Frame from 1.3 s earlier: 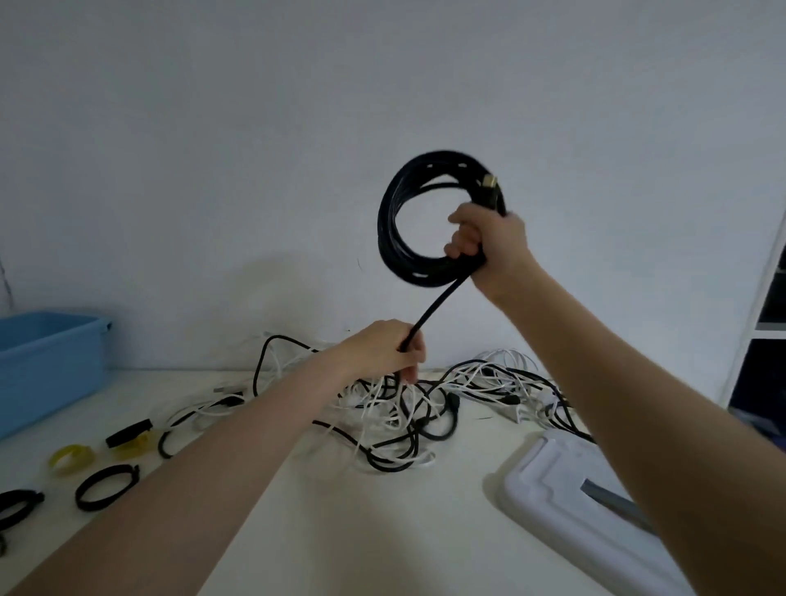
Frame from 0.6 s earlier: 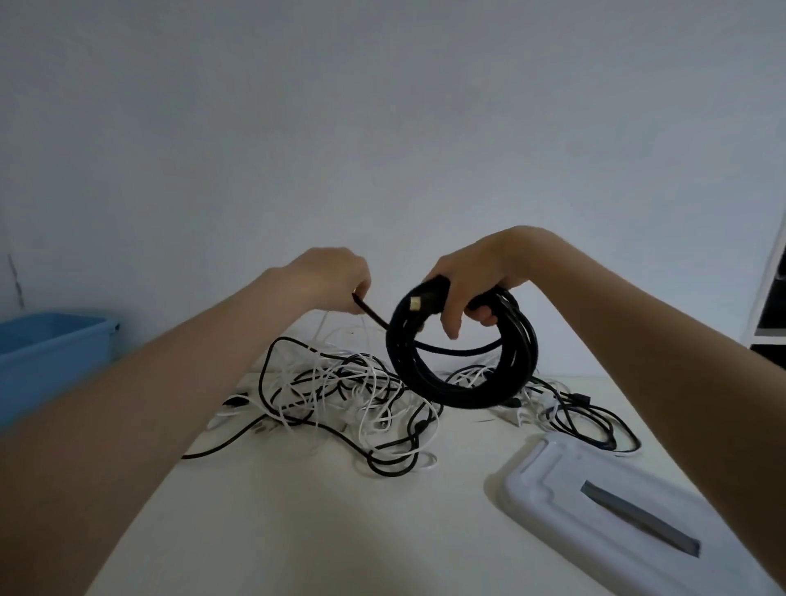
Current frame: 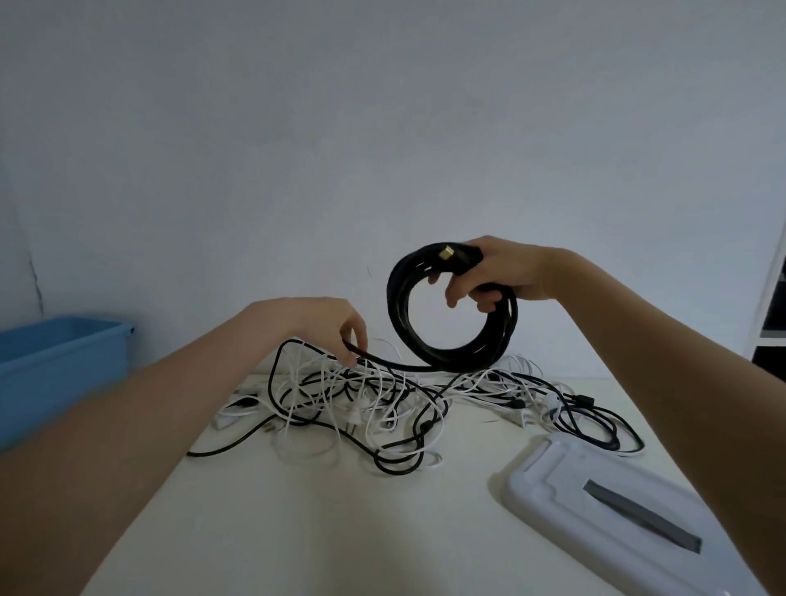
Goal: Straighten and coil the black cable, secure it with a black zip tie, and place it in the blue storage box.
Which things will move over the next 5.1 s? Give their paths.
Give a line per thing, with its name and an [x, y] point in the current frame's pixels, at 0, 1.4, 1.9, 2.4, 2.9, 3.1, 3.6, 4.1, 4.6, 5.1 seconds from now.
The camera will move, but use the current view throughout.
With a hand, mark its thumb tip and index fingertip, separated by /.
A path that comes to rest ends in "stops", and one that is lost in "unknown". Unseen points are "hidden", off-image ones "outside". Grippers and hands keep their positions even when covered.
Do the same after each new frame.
thick black HDMI cable: [451, 307] [421, 261] [421, 343] [415, 283] [392, 297] [381, 333] [225, 443] [15, 496] [88, 455] [200, 455]
black cable tie: [134, 477] [134, 477] [134, 477] [134, 477] [134, 477] [134, 477] [134, 477] [114, 484] [141, 453] [220, 381]
left hand: [360, 367]/[362, 352] [414, 270]/[421, 274] [433, 306]/[428, 310] [392, 244]/[393, 262] [362, 267]/[368, 286] [360, 278]/[342, 274] [232, 408]/[240, 423] [36, 452]/[28, 461] [107, 409]/[96, 419] [219, 382]/[209, 405]
right hand: [456, 303]/[437, 292] [429, 276]/[430, 274] [421, 313]/[416, 306] [484, 247]/[428, 265] [407, 301]/[413, 301] [399, 320]/[404, 315] [202, 427]/[222, 402] [147, 504]/[143, 481] [172, 423]/[153, 443] [207, 402]/[210, 390]

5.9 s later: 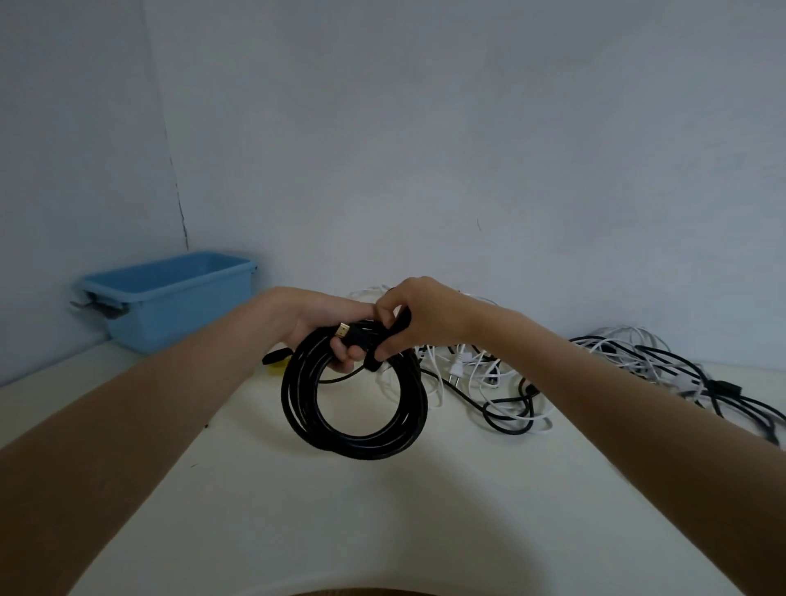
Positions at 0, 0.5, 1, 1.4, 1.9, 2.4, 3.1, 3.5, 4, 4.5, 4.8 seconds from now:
thick black HDMI cable: [354, 390] [399, 383] [410, 369] [424, 367] [434, 367] [447, 368] [442, 370] [455, 377] [466, 376] [480, 372] [483, 361]
black cable tie: [391, 332] [430, 321] [446, 297] [459, 288] [467, 279] [469, 275] [465, 272] [474, 271] [485, 273] [509, 272] [513, 276]
left hand: [393, 322]/[380, 346] [427, 326]/[419, 354] [429, 309]/[431, 322] [430, 311]/[448, 312] [433, 312]/[447, 314] [445, 323]/[457, 326] [449, 297]/[456, 315] [458, 304]/[460, 317] [477, 291]/[479, 304] [496, 324]/[496, 302] [498, 315]/[505, 288]
right hand: [377, 356]/[399, 333] [412, 349]/[429, 332] [430, 325]/[434, 314] [438, 301]/[461, 290] [448, 291]/[477, 278] [450, 285]/[474, 275] [444, 278]/[467, 271] [451, 269]/[474, 264] [464, 277]/[493, 277] [487, 273]/[511, 282] [494, 274]/[516, 278]

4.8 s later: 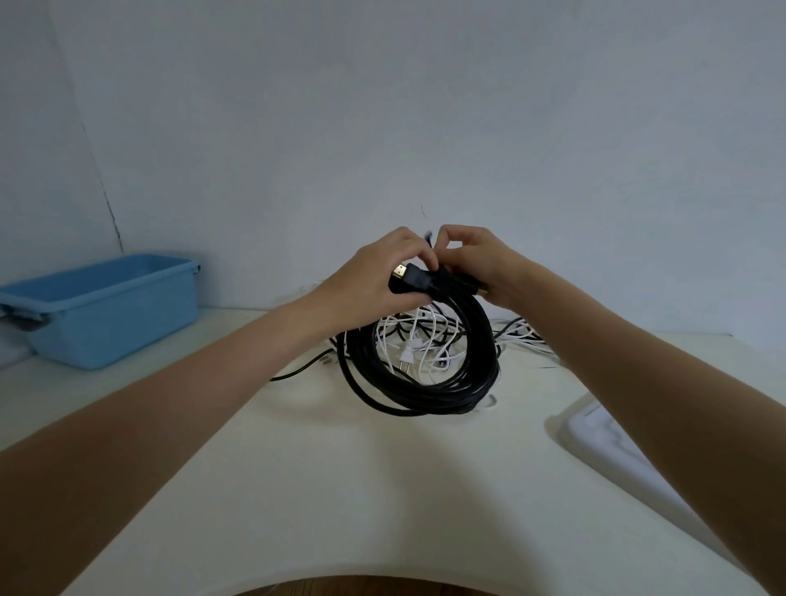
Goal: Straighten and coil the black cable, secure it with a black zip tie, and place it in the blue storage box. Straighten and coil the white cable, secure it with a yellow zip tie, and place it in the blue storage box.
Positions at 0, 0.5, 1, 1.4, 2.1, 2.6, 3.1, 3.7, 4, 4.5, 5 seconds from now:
thick black HDMI cable: [418, 344] [397, 342] [380, 314] [372, 320] [330, 328] [165, 262] [113, 263] hidden hidden hidden hidden
black cable tie: [434, 258] [430, 284] [381, 264] [369, 266] [345, 270] [121, 233] hidden hidden hidden hidden hidden
white power cable: [418, 344] [418, 344] [418, 344] [418, 344] [418, 344] [418, 344] [418, 344] [418, 344] [418, 344] [410, 338] [423, 320]
left hand: [428, 298]/[433, 272] [422, 293]/[429, 272] [377, 265]/[371, 247] [369, 276]/[366, 256] [344, 287]/[329, 267] [142, 233]/[124, 239] [91, 253]/[102, 261] [98, 265]/[108, 262] [233, 270]/[242, 276] [369, 380]/[390, 371] [397, 334]/[369, 361]
right hand: [425, 258]/[444, 261] [417, 277]/[417, 280] [382, 315]/[382, 248] [376, 262]/[376, 259] [333, 249]/[334, 260] [199, 263]/[213, 251] [135, 249]/[140, 240] [151, 265]/[157, 262] [234, 273]/[238, 282] [403, 414]/[401, 405] [501, 289]/[527, 290]

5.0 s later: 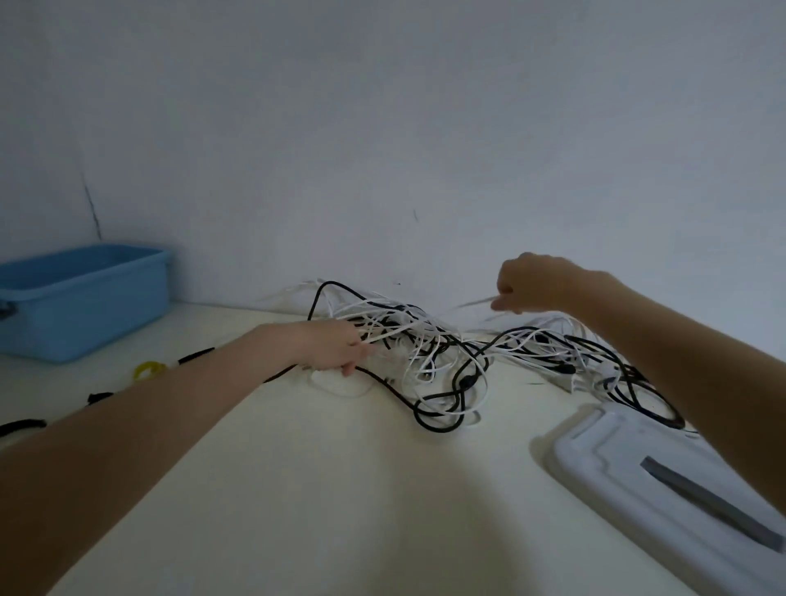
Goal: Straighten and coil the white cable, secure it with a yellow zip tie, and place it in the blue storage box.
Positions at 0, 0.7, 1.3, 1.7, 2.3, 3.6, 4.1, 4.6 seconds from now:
white power cable: [411, 326] [456, 233] [401, 309] [460, 261] [416, 302] [434, 242] [416, 270] [351, 229]
left hand: [379, 343]/[348, 371] [402, 325]/[399, 326] [443, 295]/[429, 311] [416, 311]/[420, 322] [428, 255]/[438, 275] [410, 273]/[422, 278] [431, 222]/[471, 226] [347, 151]/[353, 146]
right hand: [491, 300]/[518, 304] [606, 84]/[607, 102] [464, 324]/[449, 303] [541, 219]/[532, 228] [447, 286]/[437, 288] [487, 182]/[537, 183] [506, 201]/[509, 221] [440, 295]/[468, 328]

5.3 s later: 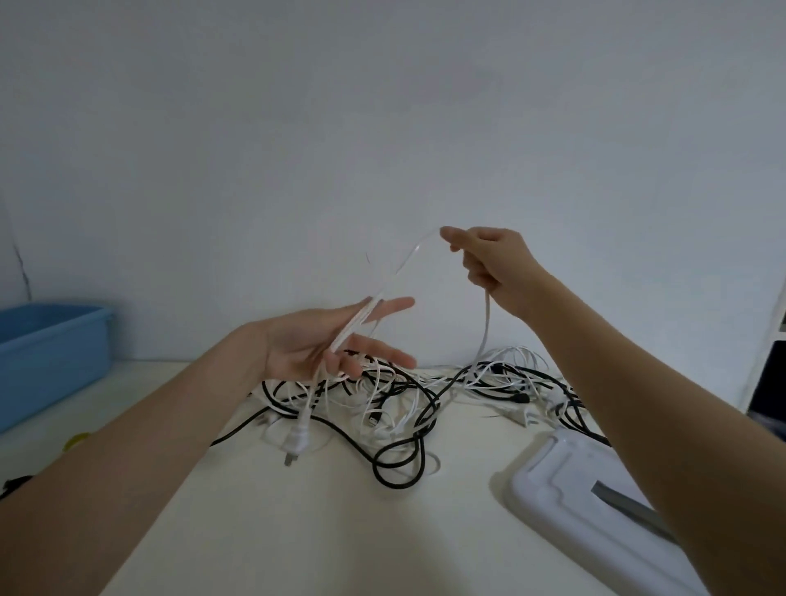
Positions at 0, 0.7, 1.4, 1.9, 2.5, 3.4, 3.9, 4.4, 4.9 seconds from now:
white power cable: [362, 317] [346, 309] [396, 283] [369, 288] [368, 241] [359, 277] [307, 274] [379, 294] [364, 257]
left hand: [383, 294]/[416, 299] [359, 264]/[350, 265] [386, 219]/[420, 213] [379, 287]/[387, 273] [369, 229]/[390, 258] [367, 224]/[394, 235] [334, 260]/[317, 243] [412, 268]/[444, 256] [399, 230]/[382, 202]
right hand: [440, 232]/[456, 249] [387, 316]/[393, 330] [384, 324]/[403, 358] [443, 259]/[468, 264] [400, 75]/[424, 73] [406, 324]/[426, 348] [363, 299]/[392, 309] [417, 264]/[439, 291] [397, 350]/[411, 369]

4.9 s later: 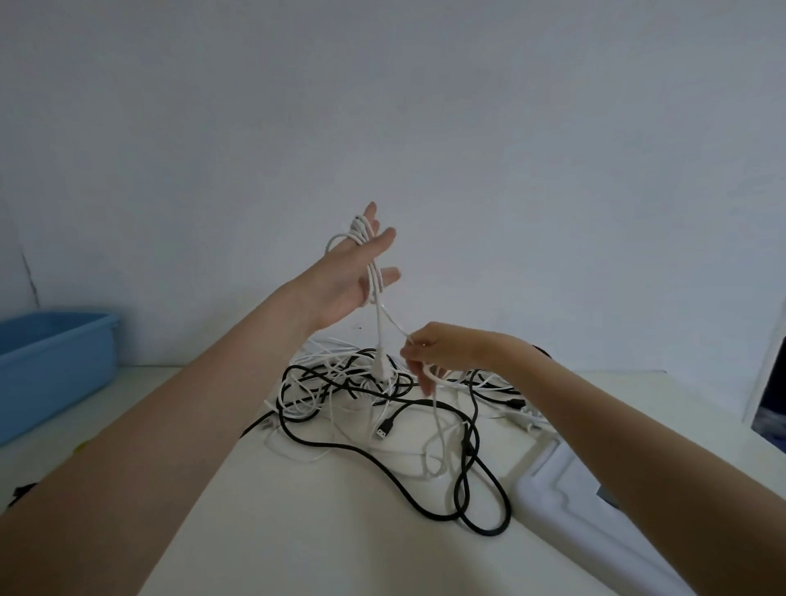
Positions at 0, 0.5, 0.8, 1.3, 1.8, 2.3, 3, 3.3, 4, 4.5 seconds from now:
white power cable: [365, 261] [285, 352] [348, 291] [330, 260] [380, 337] [387, 348] [377, 268] [382, 297] [384, 267] [393, 328]
left hand: [398, 233]/[381, 205] [284, 369]/[313, 319] [375, 320]/[393, 255] [355, 246]/[345, 205] [418, 335]/[453, 352] [410, 334]/[390, 349] [364, 219]/[368, 233] [398, 277]/[402, 289] [388, 217]/[411, 227] [430, 333]/[417, 352]
right hand: [400, 353]/[414, 371] [465, 286]/[491, 301] [394, 334]/[391, 321] [394, 367]/[394, 384] [392, 301]/[383, 296] [402, 336]/[396, 336] [426, 306]/[417, 334] [389, 327]/[377, 333] [406, 314]/[422, 347] [409, 328]/[434, 327]

